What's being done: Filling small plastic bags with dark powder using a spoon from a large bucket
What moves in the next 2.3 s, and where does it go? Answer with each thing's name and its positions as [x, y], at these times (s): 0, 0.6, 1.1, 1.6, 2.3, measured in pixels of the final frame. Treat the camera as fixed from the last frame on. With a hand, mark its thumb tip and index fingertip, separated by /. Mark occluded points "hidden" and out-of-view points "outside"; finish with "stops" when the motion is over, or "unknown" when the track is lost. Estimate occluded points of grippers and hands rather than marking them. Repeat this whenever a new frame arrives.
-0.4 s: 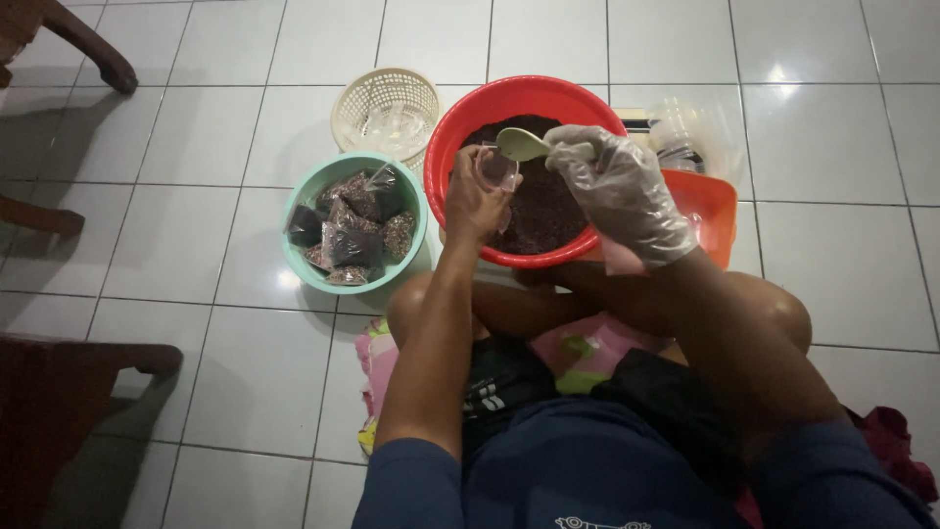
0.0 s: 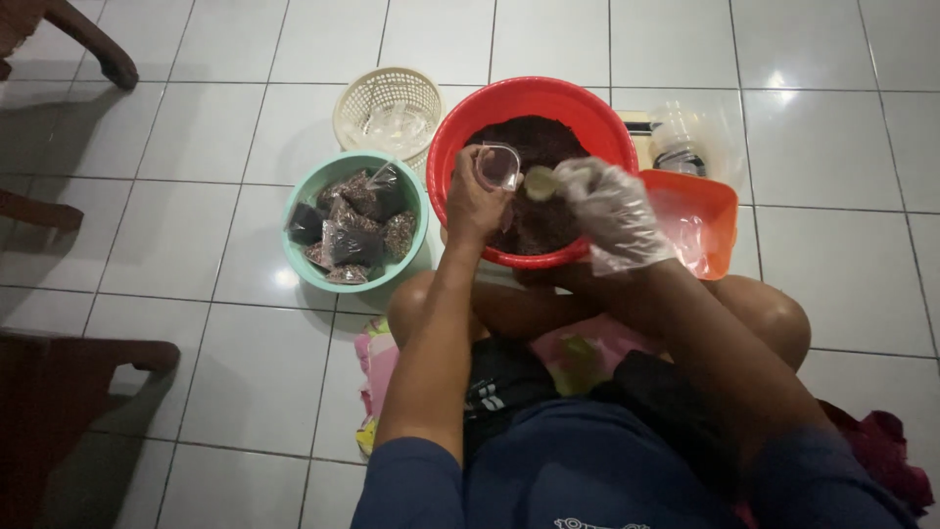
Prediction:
pale green plastic spoon: [545, 182] [558, 180] [528, 147] [537, 192] [560, 163]
right hand: [560, 174]/[550, 172] [596, 155]/[583, 160] [567, 146]/[543, 132] [563, 179]/[549, 179] [598, 140]/[591, 145]

